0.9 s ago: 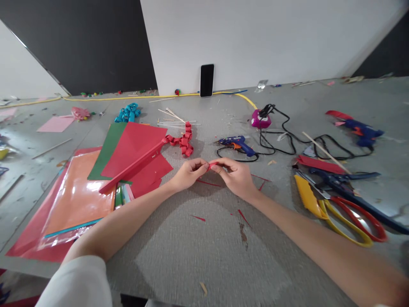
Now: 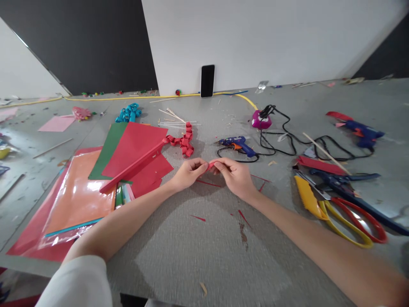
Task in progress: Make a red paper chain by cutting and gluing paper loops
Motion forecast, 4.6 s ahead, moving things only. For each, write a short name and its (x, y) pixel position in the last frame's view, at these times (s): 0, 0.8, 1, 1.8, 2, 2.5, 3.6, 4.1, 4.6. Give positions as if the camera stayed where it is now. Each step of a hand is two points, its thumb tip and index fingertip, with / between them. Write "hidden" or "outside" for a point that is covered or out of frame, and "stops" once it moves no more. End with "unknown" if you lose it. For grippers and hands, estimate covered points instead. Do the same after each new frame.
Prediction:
small red paper strip: (212, 164) (210, 166) (211, 166) (211, 168) (211, 168) (207, 169) (201, 159) (201, 160) (206, 164)
left hand: (211, 163)/(206, 172) (213, 167)/(208, 171) (214, 168)/(209, 171) (214, 169)/(208, 173) (215, 170)/(210, 174) (212, 170)/(214, 169) (202, 156)/(201, 170) (203, 157)/(203, 171) (208, 161)/(209, 171)
right hand: (214, 162)/(208, 166) (214, 164)/(213, 166) (216, 163)/(212, 166) (216, 168)/(213, 166) (216, 168)/(215, 165) (232, 146)/(244, 140) (226, 152)/(236, 151) stops

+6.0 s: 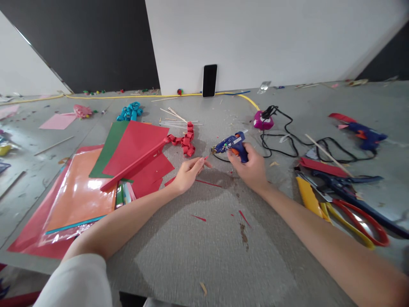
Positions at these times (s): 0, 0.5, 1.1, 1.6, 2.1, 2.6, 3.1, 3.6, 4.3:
right hand: (227, 152)/(235, 154) (227, 153)/(234, 155) (227, 154)/(234, 155) (227, 154)/(235, 155) (214, 158)/(226, 153) (212, 160)/(225, 155) (213, 160)/(225, 154) (229, 151)/(242, 149) (233, 153)/(242, 151)

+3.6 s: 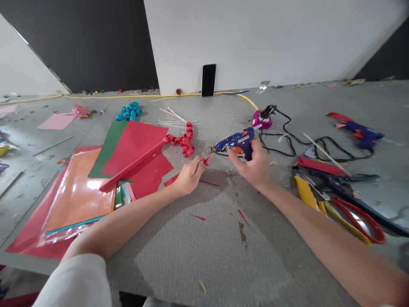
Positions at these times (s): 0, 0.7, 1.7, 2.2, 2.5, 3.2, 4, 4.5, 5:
small blue hot glue gun: (236, 142) (235, 143) (232, 145) (232, 145) (233, 145) (235, 145) (239, 142) (243, 136) (244, 136)
right hand: (227, 150)/(241, 149) (232, 153)/(240, 151) (234, 153)/(237, 150) (235, 153)/(237, 150) (236, 152)/(237, 149) (238, 152)/(240, 150) (240, 150)/(242, 146) (239, 145)/(246, 149) (236, 143)/(245, 149)

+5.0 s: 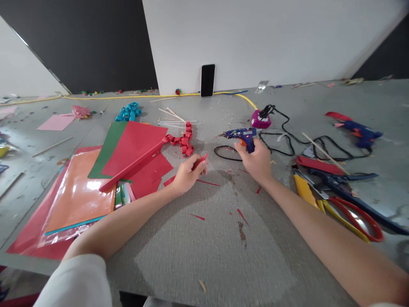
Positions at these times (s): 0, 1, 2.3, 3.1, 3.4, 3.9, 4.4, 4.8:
small red paper strip: (201, 161) (204, 161) (210, 165) stops
small blue hot glue gun: (243, 136) (230, 141) stops
left hand: (207, 161)/(204, 166) (208, 160)/(208, 171) (214, 166)/(210, 177) (213, 166)/(211, 177) (214, 166)/(212, 177) (214, 165)/(216, 172) stops
right hand: (235, 143)/(244, 149) (231, 147)/(237, 140) (211, 165)/(211, 167) (213, 163)/(213, 165) (212, 163)/(213, 165) (216, 158)/(215, 161) (213, 160)/(214, 163) (235, 142)/(232, 148)

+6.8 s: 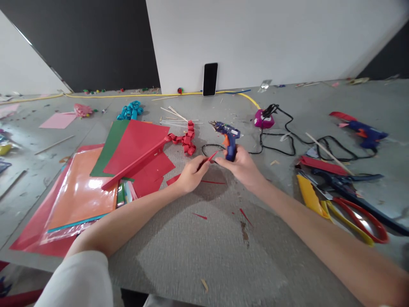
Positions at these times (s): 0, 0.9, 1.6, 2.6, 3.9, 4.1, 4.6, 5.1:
small blue hot glue gun: (228, 135) (223, 137) (240, 130) (232, 141) stops
left hand: (209, 162)/(212, 165) (211, 165)/(212, 170) (205, 160)/(210, 166) (203, 159)/(209, 165) (201, 157)/(209, 165) (201, 157)/(208, 165) (206, 163)/(206, 168) (205, 161)/(209, 162)
right hand: (214, 157)/(226, 152) (212, 162)/(223, 155) (229, 146)/(241, 142) (227, 151)/(238, 141) (230, 150)/(236, 140) (232, 150)/(236, 140) (234, 150)/(236, 139) (235, 150)/(236, 138)

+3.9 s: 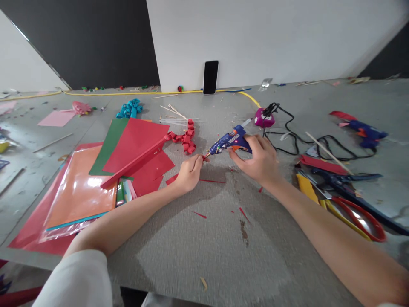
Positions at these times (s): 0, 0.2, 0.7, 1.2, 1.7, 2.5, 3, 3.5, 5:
small blue hot glue gun: (231, 141) (231, 141) (230, 140) (231, 141) (232, 140) (232, 139) (229, 143) (228, 143) (247, 126)
left hand: (201, 156)/(208, 164) (200, 156)/(208, 164) (206, 162)/(206, 167) (204, 160)/(209, 161) (203, 160)/(205, 166) (202, 161)/(206, 165) (202, 161)/(208, 159) (202, 161)/(206, 164) (204, 159)/(201, 168)
right hand: (230, 149)/(236, 139) (231, 149)/(236, 138) (234, 149)/(236, 138) (235, 149)/(236, 137) (237, 148)/(239, 135) (237, 147)/(238, 136) (234, 149)/(235, 139) (234, 149)/(234, 140) (243, 139)/(254, 132)

